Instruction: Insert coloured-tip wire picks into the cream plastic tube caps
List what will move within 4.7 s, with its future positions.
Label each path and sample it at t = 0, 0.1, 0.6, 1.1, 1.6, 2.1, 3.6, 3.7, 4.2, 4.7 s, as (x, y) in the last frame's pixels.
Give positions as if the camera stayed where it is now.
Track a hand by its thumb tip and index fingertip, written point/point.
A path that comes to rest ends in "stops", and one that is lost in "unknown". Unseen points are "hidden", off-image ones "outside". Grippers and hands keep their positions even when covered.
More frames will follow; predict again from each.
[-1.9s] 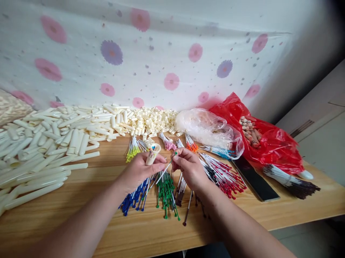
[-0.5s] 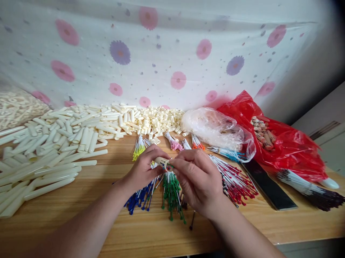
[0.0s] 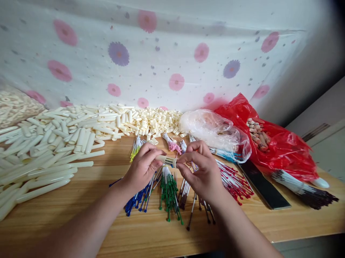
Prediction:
cream slotted plastic tube: (167, 161) (167, 160) (166, 158) (170, 152) (170, 152) (152, 153) (158, 165) (159, 166) (161, 169) (162, 171)
brown-tipped pick: hidden hidden hidden hidden hidden (175, 164) hidden (186, 176) (178, 172) (177, 172)
left hand: (162, 162)/(166, 155) (162, 161)/(165, 155) (161, 159)/(163, 154) (165, 156)/(162, 161) (164, 155)/(162, 160) (170, 162)/(167, 158) (169, 161)/(168, 164) (171, 162)/(170, 165) (172, 166)/(170, 169) (174, 167)/(170, 171)
right hand: (179, 162)/(177, 165) (178, 162)/(177, 165) (184, 156)/(179, 156) (188, 186)/(182, 186) (182, 184)/(182, 187) (174, 159)/(177, 161) unknown

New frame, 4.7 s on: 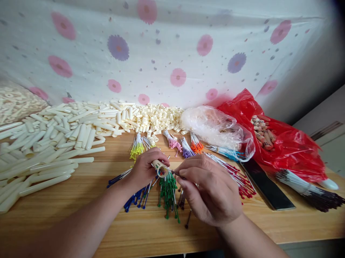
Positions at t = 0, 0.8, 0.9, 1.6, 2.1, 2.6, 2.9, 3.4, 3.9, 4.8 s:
cream slotted plastic tube: (160, 168) (167, 158) (167, 157) (165, 155) (170, 155) (168, 162) (167, 161) (154, 153) (146, 145) (146, 149)
brown-tipped pick: (173, 171) (170, 158) (171, 157) hidden hidden hidden hidden hidden hidden hidden
black-tipped pick: hidden hidden hidden hidden hidden hidden hidden (169, 160) (161, 160) (163, 159)
left hand: (172, 165)/(169, 168) (164, 160)/(165, 152) (163, 159)/(163, 152) (162, 156)/(162, 152) (167, 160)/(165, 159) (168, 165)/(165, 165) (167, 164)/(164, 164) (172, 164)/(172, 165) (164, 153)/(159, 154) (163, 153)/(160, 154)
right hand: (182, 182)/(175, 179) (181, 158)/(178, 161) (180, 158)/(179, 161) (185, 151)/(181, 150) (212, 187)/(211, 191) (197, 189)/(196, 193) (194, 193)/(199, 195) (170, 191)/(170, 193) (163, 181)/(160, 167) (170, 169)/(165, 161)

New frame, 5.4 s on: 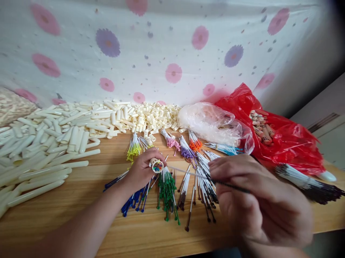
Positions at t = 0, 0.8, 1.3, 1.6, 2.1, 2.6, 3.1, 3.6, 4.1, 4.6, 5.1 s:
cream slotted plastic tube: (156, 166) (161, 168) (163, 166) (164, 168) (166, 165) (162, 159) (166, 161) (163, 159) (150, 164) (172, 196) (168, 193)
black-tipped pick: (208, 178) (181, 176) (179, 171) (178, 169) (172, 168) hidden hidden hidden hidden hidden hidden
left hand: (167, 162)/(164, 167) (169, 165)/(165, 170) (170, 166)/(166, 164) (170, 172)/(167, 166) (165, 171)/(168, 159) (164, 166)/(160, 157) (162, 167)/(162, 166) (165, 168)/(163, 169) (166, 167)/(159, 173) (175, 194)/(166, 199) (173, 191)/(163, 196)
right hand: (236, 192)/(223, 183) (189, 187)/(184, 183) (188, 179)/(182, 176) (186, 179)/(181, 174) (179, 171)/(178, 172) (179, 168)/(170, 165) (185, 170)/(176, 165) (259, 182)/(253, 179) (280, 180)/(271, 177) (270, 196)/(269, 190) (249, 182)/(246, 177)

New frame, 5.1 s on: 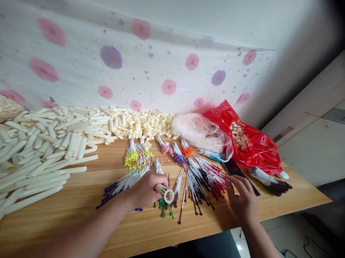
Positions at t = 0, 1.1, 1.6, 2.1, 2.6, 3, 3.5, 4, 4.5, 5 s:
cream slotted plastic tube: (165, 193) (136, 162) (134, 155) (143, 163) (152, 171) (155, 171) (157, 170) (160, 171) (162, 168) (164, 172)
metal tweezers: (169, 180) hidden hidden hidden (184, 148) (195, 174) (191, 173) (192, 173) (197, 173) (198, 177)
left hand: (169, 190)/(161, 195) (155, 162)/(150, 168) (148, 156)/(147, 163) unknown
right hand: (229, 182)/(226, 178) (230, 185)/(226, 185) (178, 183)/(174, 184) (175, 174)/(178, 177) (179, 162)/(181, 151) (175, 175)/(175, 170) (172, 172)/(173, 169) (175, 171)/(175, 169) (180, 170)/(181, 168) (181, 171)/(181, 171)

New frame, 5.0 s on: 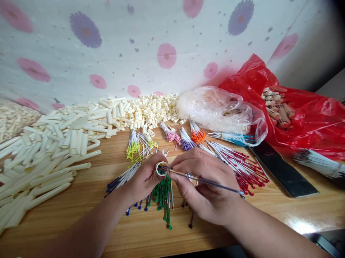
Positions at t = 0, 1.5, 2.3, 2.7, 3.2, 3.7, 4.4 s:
cream slotted plastic tube: (162, 169) (146, 158) (150, 171) (149, 172) (147, 164) (121, 154) (117, 156)
metal tweezers: (206, 181) hidden (170, 183) stops
red-tipped pick: hidden hidden hidden hidden (219, 167) (147, 163) (147, 160)
left hand: (164, 175)/(165, 173) (161, 161)/(157, 167) (162, 167)/(159, 173) (162, 168)/(158, 174) (163, 165)/(164, 167) (150, 159)/(151, 160) (147, 156)/(148, 156)
right hand: (174, 177)/(171, 179) (182, 173)/(178, 173) (236, 172)/(238, 174) (241, 167)/(241, 170) (222, 170)/(220, 167) (164, 179)/(161, 169) (166, 169)/(165, 166)

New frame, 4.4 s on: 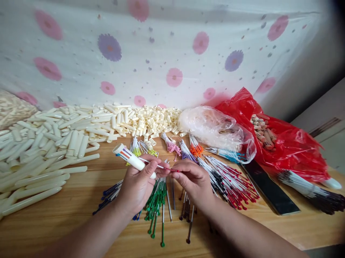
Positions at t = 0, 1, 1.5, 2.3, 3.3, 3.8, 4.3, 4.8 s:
cream slotted plastic tube: (131, 158) (152, 170) (156, 168) (161, 159) (159, 150) (161, 166) (165, 163) (148, 153)
red-tipped pick: (157, 166) (174, 187) (169, 176) (167, 160) hidden hidden hidden hidden
left hand: (159, 161)/(158, 162) (163, 165)/(161, 169) (161, 164)/(161, 166) (158, 161)/(162, 156) (153, 156)/(156, 155) (168, 169)/(164, 171) (167, 166)/(166, 165) (153, 155)/(156, 151)
right hand: (173, 176)/(172, 173) (183, 194)/(175, 204) (180, 186)/(174, 190) (173, 161)/(170, 162) (183, 151)/(178, 149) (162, 177)/(162, 160) (165, 171)/(166, 163) (173, 163)/(170, 164)

